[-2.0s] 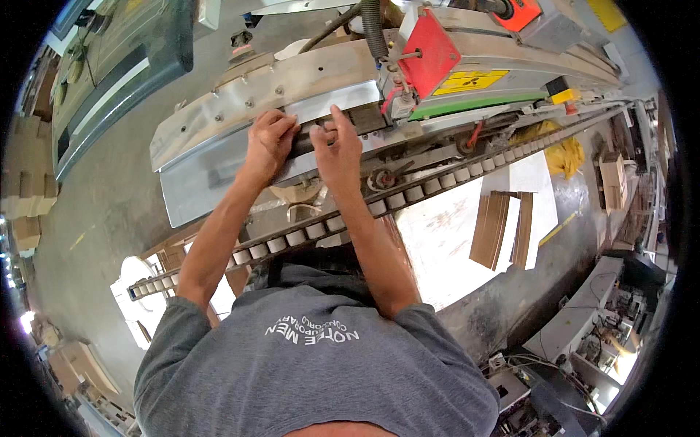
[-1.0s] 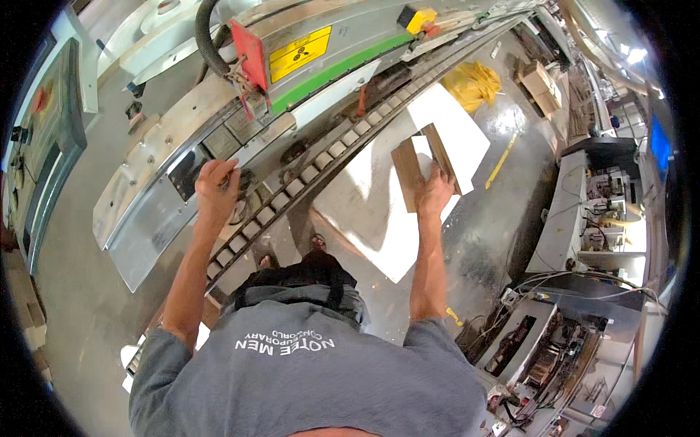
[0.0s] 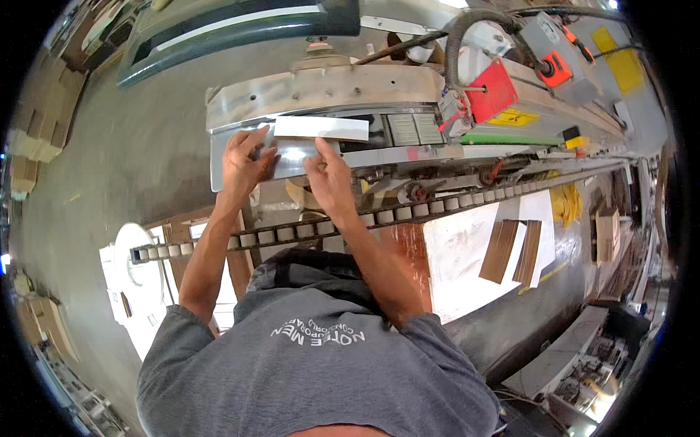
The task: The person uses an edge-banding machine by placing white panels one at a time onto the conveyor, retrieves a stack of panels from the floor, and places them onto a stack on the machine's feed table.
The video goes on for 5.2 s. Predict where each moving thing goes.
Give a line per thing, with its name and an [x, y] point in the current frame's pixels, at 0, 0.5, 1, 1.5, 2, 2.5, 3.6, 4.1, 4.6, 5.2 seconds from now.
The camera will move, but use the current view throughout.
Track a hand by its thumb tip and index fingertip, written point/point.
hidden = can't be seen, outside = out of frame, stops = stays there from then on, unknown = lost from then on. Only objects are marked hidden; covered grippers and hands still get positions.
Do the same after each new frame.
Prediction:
narrow white panel: [322, 129] [321, 119] [387, 114] [414, 109] hidden hidden hidden hidden hidden hidden
narrow white panel: [514, 253] [514, 253] [514, 253] [514, 253] [516, 241] [495, 229] [339, 118] [397, 112] [419, 109] hidden
left hand: [270, 151]/[266, 131] [277, 139]/[273, 128] [338, 128]/[335, 121] [400, 119]/[398, 111] [381, 156]/[383, 151] [357, 146]/[365, 141] [298, 136]/[297, 125] [361, 125]/[361, 117] [408, 119]/[408, 106] [385, 172]/[389, 161]
right hand: [302, 163]/[315, 142] [297, 148]/[317, 129] [358, 133]/[376, 117] [412, 148]/[418, 130] [494, 254]/[510, 249] [483, 246]/[501, 239] [317, 147]/[337, 130] [375, 130]/[394, 117] [450, 202]/[459, 189] [496, 259]/[512, 249]

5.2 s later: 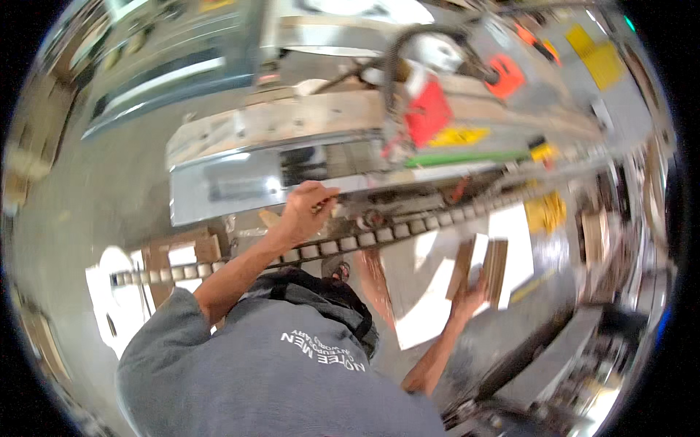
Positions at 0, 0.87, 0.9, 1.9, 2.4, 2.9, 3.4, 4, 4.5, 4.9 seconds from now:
narrow white panel: [477, 262] [263, 162] [263, 160] [345, 139] [369, 136] hidden hidden hidden hidden hidden
narrow white panel: hidden [474, 270] [474, 270] [474, 270] [474, 270] [475, 255] [263, 173] [254, 161] [265, 153] [324, 142]
left hand: [332, 201]/[335, 190] [227, 179]/[221, 160] [228, 178]/[222, 160] [313, 155]/[312, 147] [354, 148]/[354, 138] [327, 186]/[329, 177] [228, 185]/[227, 174] [226, 177]/[221, 161] [234, 174]/[231, 162] [290, 160]/[287, 149]
right hand: [465, 279]/[482, 269] [259, 193]/[270, 174] [258, 192]/[270, 171] [327, 160]/[348, 144] [437, 237]/[452, 229] [462, 275]/[480, 266] [282, 184]/[274, 167] [248, 195]/[261, 174] [248, 183]/[263, 160] [307, 166]/[324, 147]

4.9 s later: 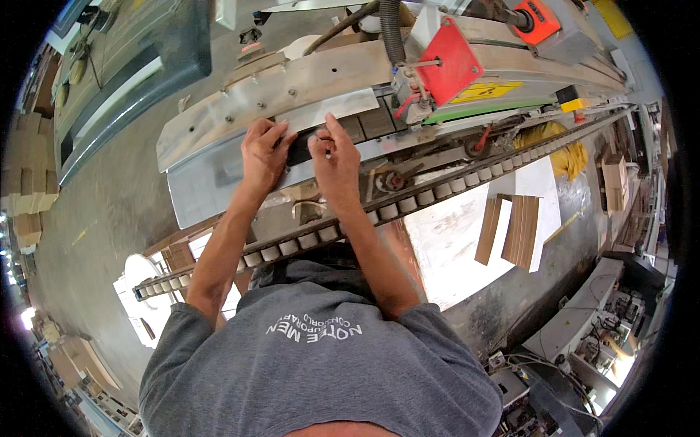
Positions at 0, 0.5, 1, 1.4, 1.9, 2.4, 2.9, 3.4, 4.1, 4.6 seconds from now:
narrow white panel: [327, 110] [378, 99] hidden hidden hidden hidden hidden hidden hidden hidden
narrow white panel: [500, 232] [500, 232] [500, 223] [477, 196] [242, 151] [239, 143] [293, 122] [364, 101] hidden hidden
narrow white panel: hidden hidden hidden [498, 232] [498, 232] [498, 232] [498, 232] [498, 232] [497, 222] [321, 164]
left hand: [292, 135]/[286, 124] [372, 111]/[367, 102] [358, 153]/[362, 142] [317, 167]/[317, 155] [212, 186]/[206, 173] [214, 167]/[207, 157] [261, 146]/[255, 137] [344, 116]/[340, 108] [340, 153]/[340, 145] [249, 169]/[247, 158]
right hand: [312, 141]/[328, 115] [400, 159]/[405, 141] [489, 234]/[508, 227] [467, 221]/[484, 203] [253, 163]/[243, 149] [237, 176]/[249, 149] [281, 150]/[296, 125] [360, 129]/[371, 108] [484, 238]/[500, 232] [354, 184]/[348, 158]

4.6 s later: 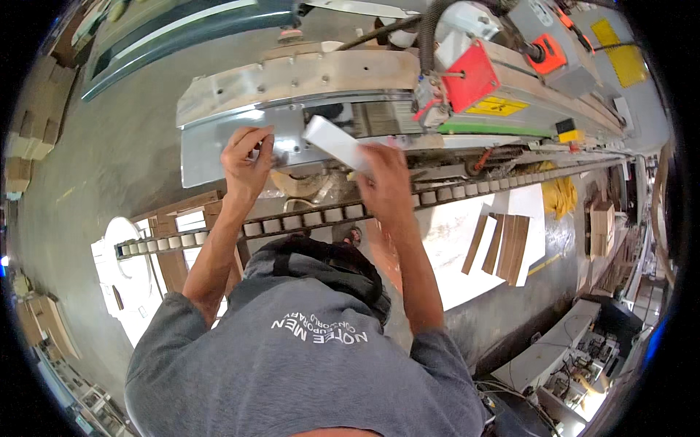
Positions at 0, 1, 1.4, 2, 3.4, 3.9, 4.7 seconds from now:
narrow white panel: [342, 146] [283, 111] [342, 103] [396, 98] hidden hidden hidden
narrow white panel: [482, 246] [482, 246] [482, 246] [482, 246] [276, 122] [281, 111] [381, 103]
left hand: [270, 139]/[271, 128] [247, 132]/[244, 123] [304, 120]/[301, 113] [383, 108]/[382, 97] [235, 144]/[229, 128] [244, 131]/[243, 121] [352, 115]/[352, 106]
right hand: [365, 174]/[366, 148] [263, 147]/[282, 122] [319, 129]/[340, 109] [435, 188]/[448, 176] [271, 158]/[277, 137] [260, 145]/[279, 122] [371, 122]/[383, 108]

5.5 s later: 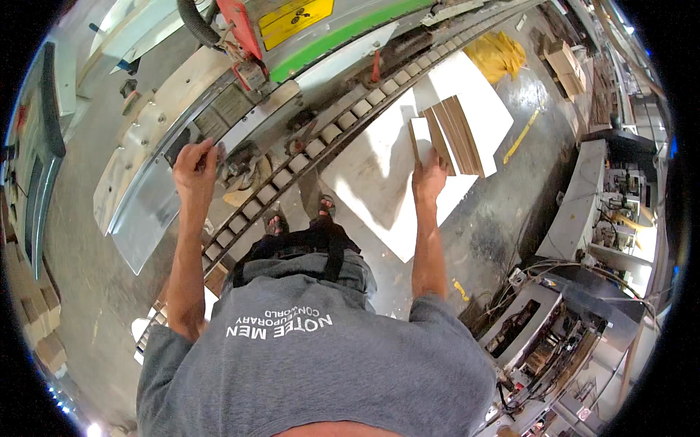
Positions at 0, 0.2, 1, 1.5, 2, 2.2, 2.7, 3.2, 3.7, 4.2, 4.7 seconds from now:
narrow white panel: [423, 146] [368, 131] [147, 181] [155, 163] [203, 106] [227, 90] hidden hidden hidden hidden hidden
narrow white panel: hidden [420, 153] [420, 153] [420, 153] [420, 153] [420, 153] [421, 144] [346, 149] [145, 183] [152, 171] [179, 135]
left hand: [211, 150]/[209, 140] [190, 172]/[186, 160] [147, 212]/[134, 203] [155, 191]/[146, 184] [196, 137]/[188, 130] [225, 110]/[216, 103] [227, 123]/[222, 110] [170, 188]/[163, 177] [140, 223]/[130, 216] [150, 199]/[141, 193] [171, 167]/[164, 161]
right hand: [416, 163]/[433, 149] [376, 162]/[383, 136] [174, 205]/[170, 183] [170, 191]/[173, 159] [210, 130]/[221, 103] [247, 116]/[251, 94] [409, 155]/[423, 143] [348, 168]/[352, 138] [167, 195]/[154, 181] [168, 201]/[167, 171] [189, 159]/[195, 132]

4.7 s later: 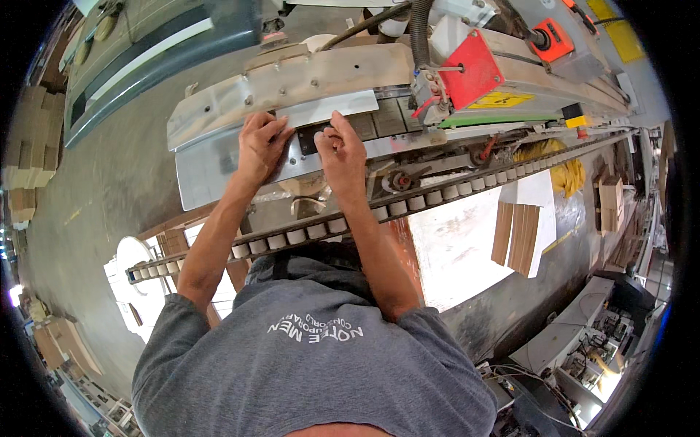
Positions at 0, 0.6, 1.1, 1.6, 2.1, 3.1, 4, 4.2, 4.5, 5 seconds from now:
narrow white panel: [327, 109] [394, 100] hidden hidden hidden hidden hidden hidden hidden hidden
narrow white panel: [539, 243] [539, 243] [534, 241] [414, 177] [255, 131] [340, 106] hidden hidden hidden hidden
narrow white panel: hidden hidden hidden [534, 242] [534, 242] [534, 242] [534, 238] [535, 233] [441, 185] [249, 138]
left hand: [289, 130]/[286, 120] [377, 112]/[374, 105] [362, 131]/[365, 121] [288, 157]/[288, 144] [227, 168]/[219, 153] [302, 128]/[298, 116] [340, 131]/[342, 120] [333, 150]/[335, 138] [291, 167]/[292, 155] [226, 171]/[218, 155]
right hand: [318, 136]/[334, 114] [396, 146]/[404, 125] [529, 247]/[546, 240] [427, 207]/[438, 178] [275, 167]/[275, 138] [336, 128]/[353, 109] [526, 230]/[542, 228] [528, 236]/[541, 229] [445, 207]/[455, 182] [264, 158]/[261, 136]

